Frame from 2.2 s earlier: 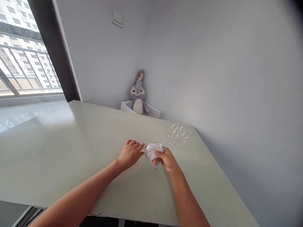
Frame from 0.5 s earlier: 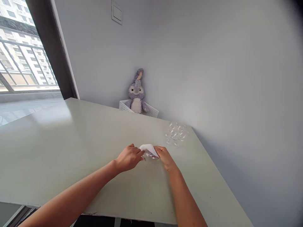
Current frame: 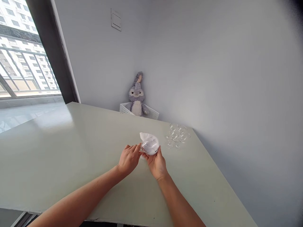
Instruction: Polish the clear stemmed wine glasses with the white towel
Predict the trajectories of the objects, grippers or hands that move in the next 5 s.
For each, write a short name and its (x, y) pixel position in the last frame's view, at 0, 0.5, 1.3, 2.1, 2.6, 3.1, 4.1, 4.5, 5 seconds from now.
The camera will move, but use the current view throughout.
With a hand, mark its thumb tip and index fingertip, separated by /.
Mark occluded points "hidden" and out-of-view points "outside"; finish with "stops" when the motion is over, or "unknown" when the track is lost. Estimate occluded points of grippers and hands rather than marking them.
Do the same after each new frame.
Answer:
white towel: (149, 143) (140, 147) (146, 155) (147, 151) (134, 158) (135, 161) (132, 174) (141, 180) (143, 176)
clear stemmed wine glass: (147, 149) (150, 146) (139, 149) (134, 147) (127, 143) (132, 145) (130, 143) (146, 156) (176, 141)
left hand: (141, 151)/(142, 145) (141, 156)/(146, 145) (144, 151)/(141, 142) (140, 146)/(137, 142) (134, 140)/(131, 138) (137, 143)/(136, 144) (139, 148)/(131, 137) (149, 164)/(145, 144) (145, 165)/(148, 153)
right hand: (159, 146)/(148, 143) (144, 153)/(141, 149) (142, 157)/(141, 159) (143, 158)/(141, 153) (136, 168)/(134, 164) (139, 164)/(136, 161) (139, 163)/(137, 160) (141, 160)/(139, 156) (172, 145)/(170, 145)

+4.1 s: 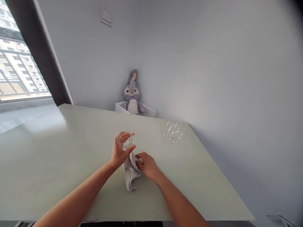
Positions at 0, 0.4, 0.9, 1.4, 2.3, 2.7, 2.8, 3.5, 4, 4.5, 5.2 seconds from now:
white towel: (132, 172) (140, 177) (142, 173) (143, 172) (147, 171) (146, 163) (144, 163) (151, 137) (123, 119) (72, 122) (23, 141)
clear stemmed wine glass: (127, 142) (143, 153) (172, 137) (174, 137) (174, 141) stops
left hand: (137, 146)/(128, 135) (147, 161)/(142, 142) (143, 163)/(146, 150) (143, 160)/(146, 150) (143, 152)/(143, 153) (140, 139)/(140, 133) (137, 142)/(138, 136) (156, 144)/(156, 138) (128, 124)/(127, 120) (83, 125)/(79, 120) (48, 137)/(32, 138)
right hand: (138, 160)/(136, 158) (140, 158)/(137, 154) (169, 142)/(168, 141) (172, 143)/(171, 142) (190, 146)/(193, 144) (189, 145)/(192, 144) (189, 145)/(192, 144) (189, 146)/(193, 143) (187, 146)/(191, 143) (186, 146)/(190, 144) (189, 148)/(193, 145)

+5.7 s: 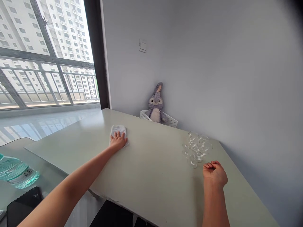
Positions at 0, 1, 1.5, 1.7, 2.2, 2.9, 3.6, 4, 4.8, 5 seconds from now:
white towel: (118, 133) (108, 151) (105, 140) (138, 150) (158, 149) (179, 132) (172, 138) (173, 174) (217, 152) (222, 154)
left hand: (126, 138)/(123, 133) (114, 160)/(113, 151) (115, 146)/(112, 141) (144, 163)/(143, 152) (145, 149)/(146, 144) (146, 150)/(146, 146) (147, 150)/(146, 146) (148, 151)/(147, 147) (149, 153)/(148, 148) (149, 153)/(149, 149)
right hand: (211, 165)/(217, 163) (212, 166)/(218, 164) (211, 162)/(212, 157) (191, 157)/(189, 155) (145, 160)/(149, 150) (173, 130)/(179, 131) (163, 141)/(167, 138) (165, 184)/(166, 168) (206, 152)/(210, 149) (209, 150)/(215, 149)

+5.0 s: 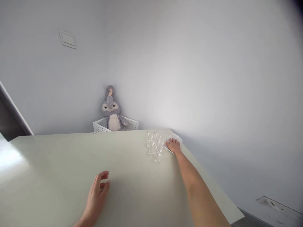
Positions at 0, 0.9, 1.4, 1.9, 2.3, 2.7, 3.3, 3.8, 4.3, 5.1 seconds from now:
white towel: (174, 141) (169, 191) (167, 218) (150, 182) (112, 192) (115, 190) (122, 189) (120, 189) (122, 184) (141, 156)
clear stemmed wine glass: (157, 154) (157, 154) (156, 153) (112, 159) (111, 166) (115, 173) (118, 179) (119, 173) (121, 172) (108, 167)
left hand: (108, 180)/(107, 174) (155, 164)/(147, 155) (161, 157)/(156, 151) (113, 164)/(110, 155) (109, 170)/(110, 160) (117, 173)/(118, 164) (117, 184)/(119, 174) (115, 177)/(120, 165) (117, 176)/(120, 166) (112, 170)/(115, 165)
right hand: (166, 142)/(170, 138) (162, 206)/(161, 183) (172, 209)/(164, 196) (154, 173)/(143, 165) (115, 179)/(113, 168) (114, 184)/(112, 177) (120, 188)/(116, 185) (123, 181)/(119, 176) (124, 179)/(121, 174) (142, 159)/(139, 153)

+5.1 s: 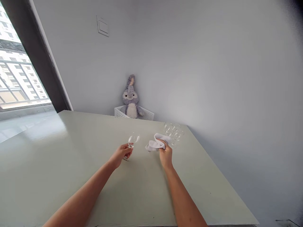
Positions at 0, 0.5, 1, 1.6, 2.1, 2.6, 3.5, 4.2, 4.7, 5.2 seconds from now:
white towel: (158, 143) (141, 148) (151, 153) (137, 156) (140, 172) (143, 152) (141, 153) (141, 158) (143, 171) (134, 174)
clear stemmed wine glass: (132, 144) (138, 152) (145, 152) (148, 147) (139, 150) (135, 150) (132, 151) (130, 150) (138, 155) (128, 144)
left hand: (134, 148)/(135, 145) (134, 160)/(138, 160) (140, 158)/(143, 151) (139, 159)/(143, 154) (137, 156)/(143, 148) (141, 153)/(139, 146) (137, 148)/(134, 145) (139, 151)/(133, 145) (142, 159)/(143, 155) (134, 148)/(129, 144)
right hand: (159, 145)/(157, 139) (137, 159)/(134, 150) (157, 143)/(150, 148) (141, 151)/(138, 149) (142, 159)/(139, 163) (142, 155)/(141, 153) (142, 156)/(139, 152) (144, 151)/(141, 150) (142, 155)/(141, 158) (134, 163)/(133, 163)

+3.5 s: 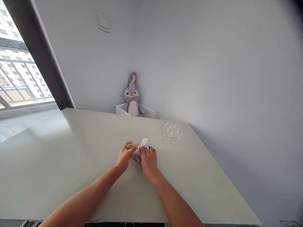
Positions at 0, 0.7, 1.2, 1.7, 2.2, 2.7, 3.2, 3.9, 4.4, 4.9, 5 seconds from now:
white towel: (141, 150) (141, 155) (143, 168) (134, 171) (137, 165) (137, 164) (153, 154) (137, 168) (128, 183) stops
clear stemmed wine glass: (132, 148) (130, 147) (138, 152) (128, 141) (109, 132) (88, 128) (81, 126) stops
clear stemmed wine glass: hidden hidden hidden (166, 135) (166, 135) (166, 135) (166, 135) (165, 136) (147, 136) (121, 136) (121, 136)
left hand: (137, 145)/(134, 142) (138, 148)/(133, 142) (142, 157)/(142, 153) (134, 145)/(129, 141) (113, 133)/(110, 131) (92, 128)/(87, 124) (80, 132)/(67, 128) (142, 174)/(139, 177) (131, 152)/(131, 149) (124, 146)/(119, 141) (122, 144)/(116, 139)
right hand: (142, 154)/(140, 149) (144, 149)/(141, 148) (142, 152)/(141, 155) (134, 160)/(133, 160) (138, 156)/(138, 156) (139, 156)/(138, 158) (167, 144)/(152, 147) (164, 141)/(168, 136) (146, 144)/(146, 139) unknown

